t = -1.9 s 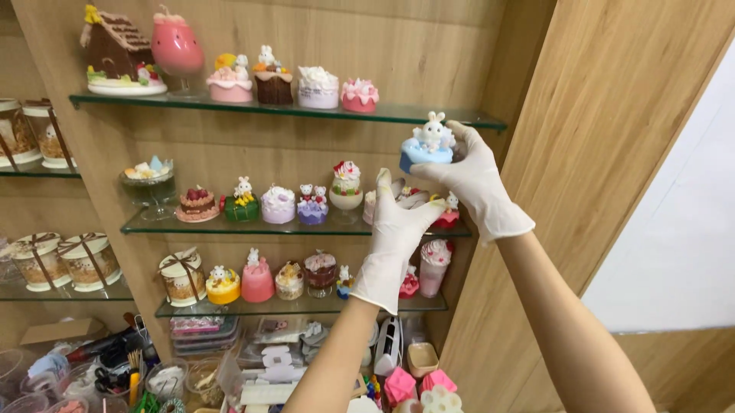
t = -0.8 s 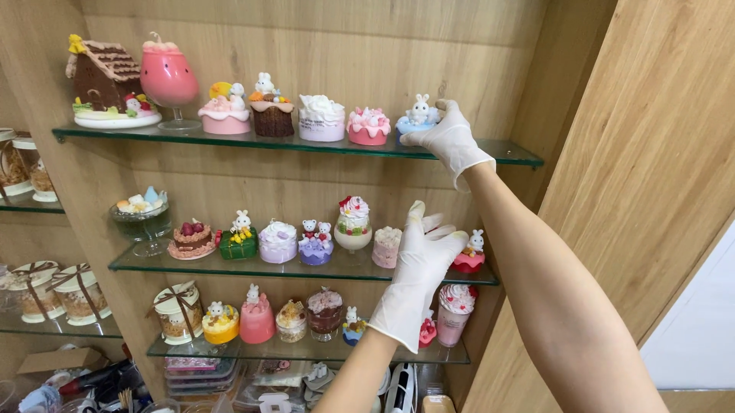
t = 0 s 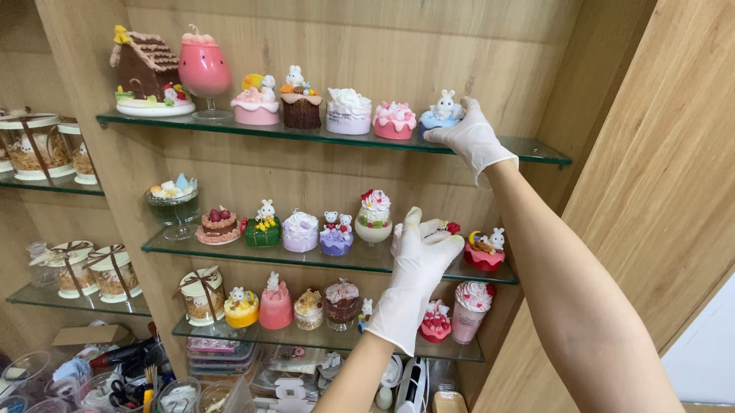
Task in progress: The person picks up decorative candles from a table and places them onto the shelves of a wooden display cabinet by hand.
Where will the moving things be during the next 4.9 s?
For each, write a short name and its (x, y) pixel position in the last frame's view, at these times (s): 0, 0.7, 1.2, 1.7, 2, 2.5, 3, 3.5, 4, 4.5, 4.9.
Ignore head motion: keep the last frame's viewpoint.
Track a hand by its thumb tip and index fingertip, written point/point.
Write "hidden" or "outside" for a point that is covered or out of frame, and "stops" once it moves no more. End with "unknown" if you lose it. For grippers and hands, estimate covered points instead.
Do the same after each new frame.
left hand: (456, 244)/(420, 209) (405, 334)/(400, 308) outside/(216, 389) outside outside outside outside outside outside outside outside
right hand: (425, 138)/(464, 98) (407, 285)/(402, 267) (329, 391)/(324, 368) outside outside outside outside outside outside outside outside

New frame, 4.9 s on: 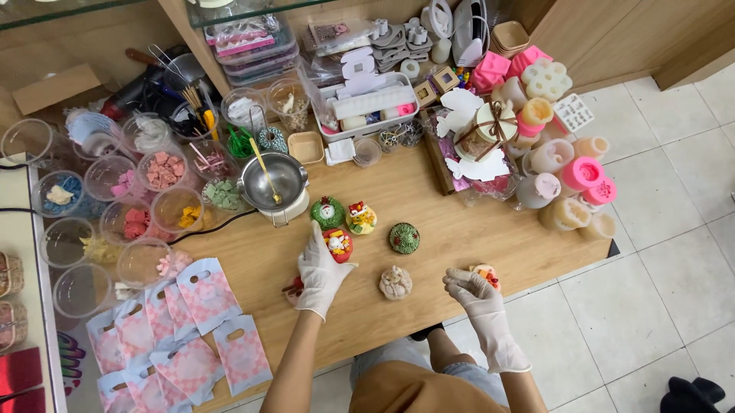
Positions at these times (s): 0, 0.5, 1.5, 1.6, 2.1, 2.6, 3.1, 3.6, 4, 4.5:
green wreath macaron candle: (327, 212) (327, 212) (330, 212) (329, 211) (326, 218) (308, 236) (315, 266) (423, 279) (493, 234) (593, 108)
left hand: (356, 265)/(311, 219) (351, 262)/(309, 225) (337, 227)/(319, 185) (336, 227)/(318, 181) (332, 233)/(311, 185) (318, 254)/(294, 208) (324, 283)/(298, 232) (431, 306)/(422, 228) (509, 261)/(501, 177) (594, 105)/(582, 96)
right hand: (451, 286)/(449, 272) (455, 281)/(452, 268) (451, 278)/(448, 266) (452, 278)/(449, 267) (452, 280)/(449, 269) (435, 287)/(432, 274) (423, 299)/(420, 285) (447, 275)/(421, 268) (502, 231)/(478, 227) (638, 102)/(599, 103)

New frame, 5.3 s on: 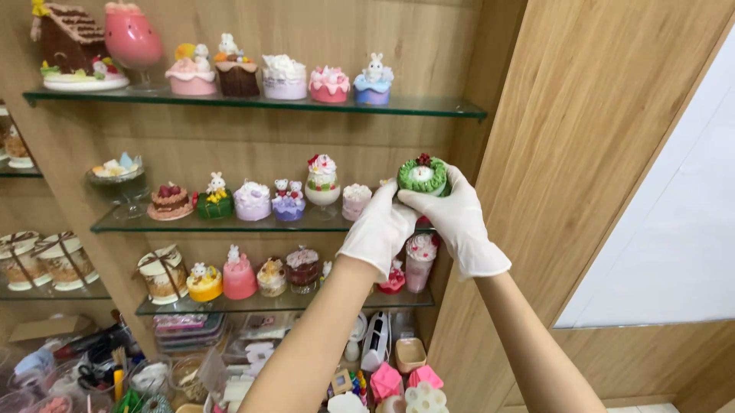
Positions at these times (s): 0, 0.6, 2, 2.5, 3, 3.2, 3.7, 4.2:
green wreath macaron candle: (423, 178) (411, 89) (410, 90) (413, 92) (413, 85) stops
left hand: (392, 178)/(412, 175) (373, 145)/(404, 147) (366, 168)/(392, 169) (339, 177)/(366, 175) (331, 218)/(357, 212) (321, 256)/(343, 254) (253, 264)/(280, 259) (191, 267)/(218, 263)
right hand: (400, 194)/(423, 163) (396, 99)/(416, 89) (398, 97)/(426, 99) (404, 102)/(441, 84) (390, 179)/(395, 161) (336, 239)/(334, 227) (231, 233)/(230, 218) (170, 262)/(172, 246)

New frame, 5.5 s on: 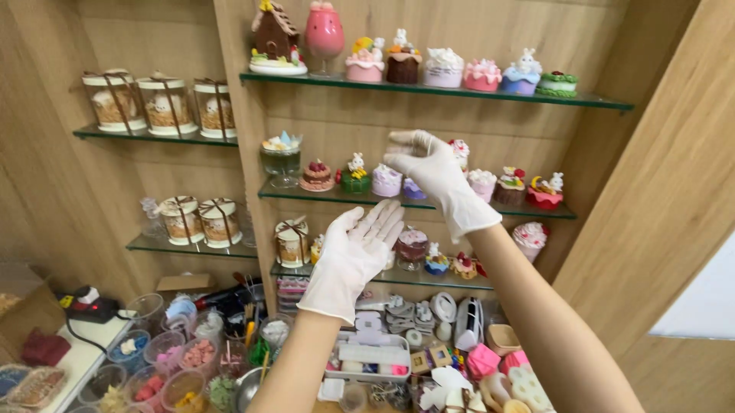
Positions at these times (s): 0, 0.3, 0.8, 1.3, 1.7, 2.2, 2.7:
pink goblet candle: (324, 33) (324, 33) (331, 37) (325, 32) (330, 18) (558, 9) (621, 57)
left hand: (360, 211)/(386, 203) (318, 174)/(344, 167) (295, 165)/(316, 160) (298, 169)/(318, 167) (314, 174)/(336, 171) (456, 194)/(480, 194) (502, 207)/(528, 208)
right hand: (390, 159)/(392, 140) (338, 53)/(358, 35) (322, 42)/(363, 11) (311, 42)/(357, 12) (318, 28)/outside (537, 25)/outside (594, 70)/(629, 50)

